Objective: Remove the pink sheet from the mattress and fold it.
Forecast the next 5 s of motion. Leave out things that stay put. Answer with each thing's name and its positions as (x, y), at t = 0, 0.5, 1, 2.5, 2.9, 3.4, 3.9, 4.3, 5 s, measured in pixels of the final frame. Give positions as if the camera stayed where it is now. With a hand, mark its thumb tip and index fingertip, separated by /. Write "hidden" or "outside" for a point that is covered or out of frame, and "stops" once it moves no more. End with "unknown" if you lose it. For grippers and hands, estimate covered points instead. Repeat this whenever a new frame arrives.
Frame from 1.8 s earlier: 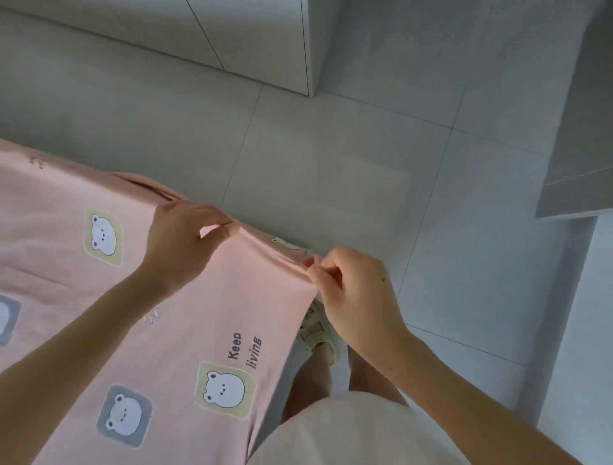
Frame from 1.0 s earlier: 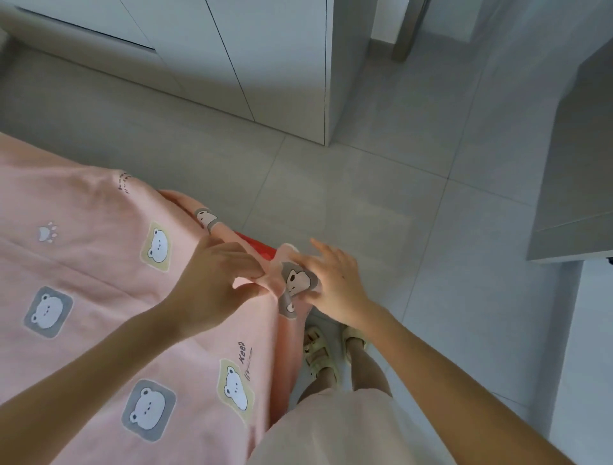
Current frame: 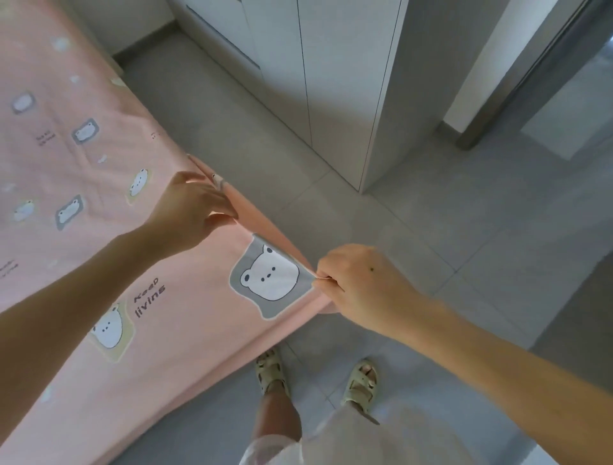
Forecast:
pink bear-print bed sheet: (115, 288) (117, 224) (1, 179) (1, 179) (1, 179) (1, 179) outside outside outside
left hand: (233, 217)/(238, 218) (247, 223)/(253, 219) (206, 66)/(211, 71) outside outside outside outside outside outside
right hand: (318, 281)/(337, 289) (329, 238)/(333, 246) (263, 81)/(272, 91) outside outside outside outside outside outside

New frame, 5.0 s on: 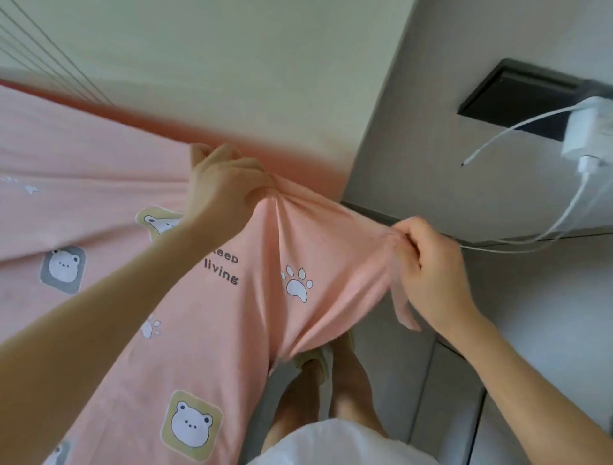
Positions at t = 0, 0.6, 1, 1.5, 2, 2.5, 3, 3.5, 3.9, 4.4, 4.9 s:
pink bear-print bed sheet: (182, 297) (105, 401) outside outside outside outside outside outside outside outside hidden
left hand: (274, 181)/(269, 186) (202, 113)/(184, 76) (280, 384)/(267, 388) outside outside unknown
right hand: (394, 234)/(388, 244) (554, 59)/(526, 103) (430, 125)/(408, 123) (203, 444)/(188, 434) outside outside outside outside outside outside outside

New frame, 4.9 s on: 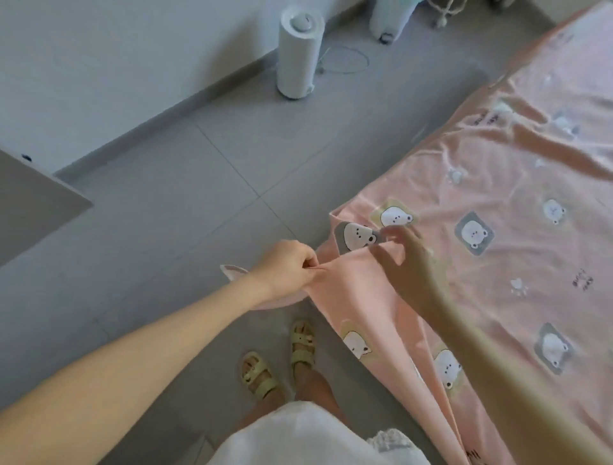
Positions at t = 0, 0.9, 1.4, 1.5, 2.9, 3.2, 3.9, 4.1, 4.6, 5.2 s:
pink bear-print bed sheet: (498, 259) outside outside outside outside outside outside outside outside outside
left hand: (330, 268)/(316, 276) (485, 161)/(488, 161) (499, 82)/(468, 84) (523, 66)/(499, 35) outside outside outside outside outside outside
right hand: (369, 246)/(375, 237) (576, 200)/(590, 225) (517, 297)/(508, 298) (526, 327)/(519, 324) outside outside outside outside outside outside

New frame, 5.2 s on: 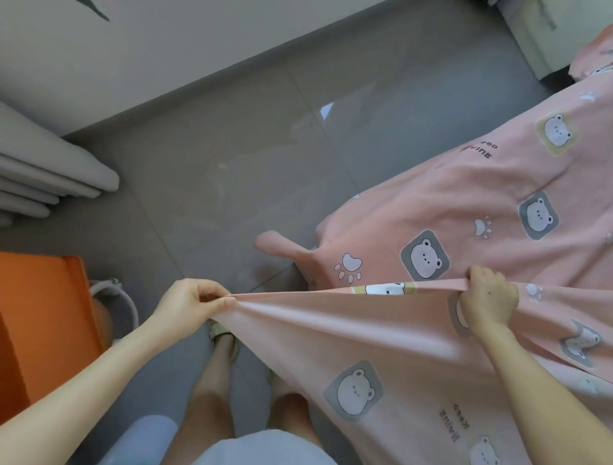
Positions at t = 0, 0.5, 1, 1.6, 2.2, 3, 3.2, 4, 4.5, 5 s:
pink bear-print bed sheet: (450, 316) (406, 292) (379, 255) (354, 244) (369, 262) (533, 263) (533, 263) outside outside outside
left hand: (234, 299)/(238, 301) (165, 253)/(163, 258) (171, 238)/(170, 243) (176, 216)/(178, 221) (193, 208)/(186, 204) (384, 139)/(385, 144) (428, 138)/(429, 145) (533, 76)/(540, 81) (587, 57)/(586, 63) (612, 54)/(612, 51)
right hand: (471, 297)/(471, 292) (423, 205)/(415, 199) (370, 139)/(361, 136) (347, 123)/(348, 122) (330, 155)/(333, 137) (462, 241)/(452, 251) (491, 238)/(478, 246) (595, 77)/(610, 68) (600, 128)/(593, 130) outside

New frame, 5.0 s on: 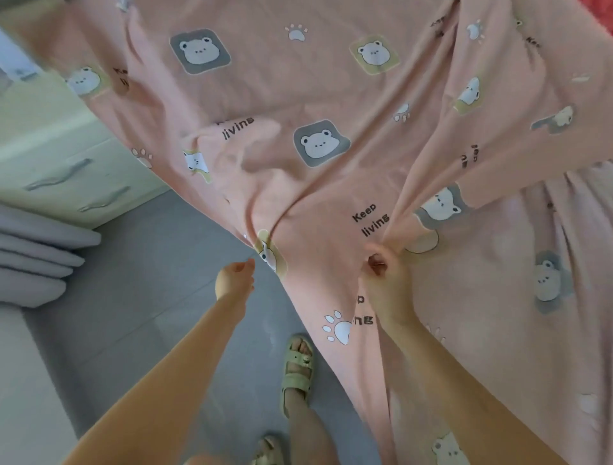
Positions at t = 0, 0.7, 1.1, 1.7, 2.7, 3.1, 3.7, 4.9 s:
pink bear-print bed sheet: (402, 192) (321, 208) (248, 218) (336, 176) (235, 201) (204, 142) (310, 109) outside
left hand: (249, 261)/(251, 272) (252, 247)/(255, 245) (119, 280)/(123, 280) (255, 248)/(254, 240) (144, 286)/(137, 289) (131, 274)/(136, 263) (154, 110)/(158, 106) outside/(134, 7)
right hand: (365, 267)/(359, 255) (344, 257)/(337, 244) (303, 237)/(290, 226) (317, 258)/(312, 256) (250, 151)/(252, 128) (136, 154)/(143, 137) (333, 161)/(329, 154) outside

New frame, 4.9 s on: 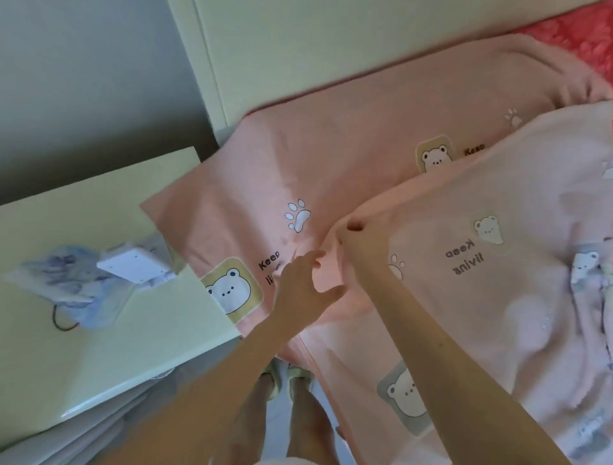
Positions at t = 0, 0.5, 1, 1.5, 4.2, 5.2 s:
pink bear-print bed sheet: (441, 259) (401, 203) (372, 228) (338, 220) (381, 169) (452, 156)
left hand: (352, 286)/(326, 257) (271, 196)/(260, 211) (206, 211)/(210, 216) (97, 153)/(106, 155) (327, 151)/(315, 126) (453, 103)/(452, 77)
right hand: (345, 233)/(348, 240) (273, 175)/(264, 176) (367, 166)/(363, 165) (317, 54)/(315, 52) (471, 60)/(477, 33) (570, 86)/(597, 84)

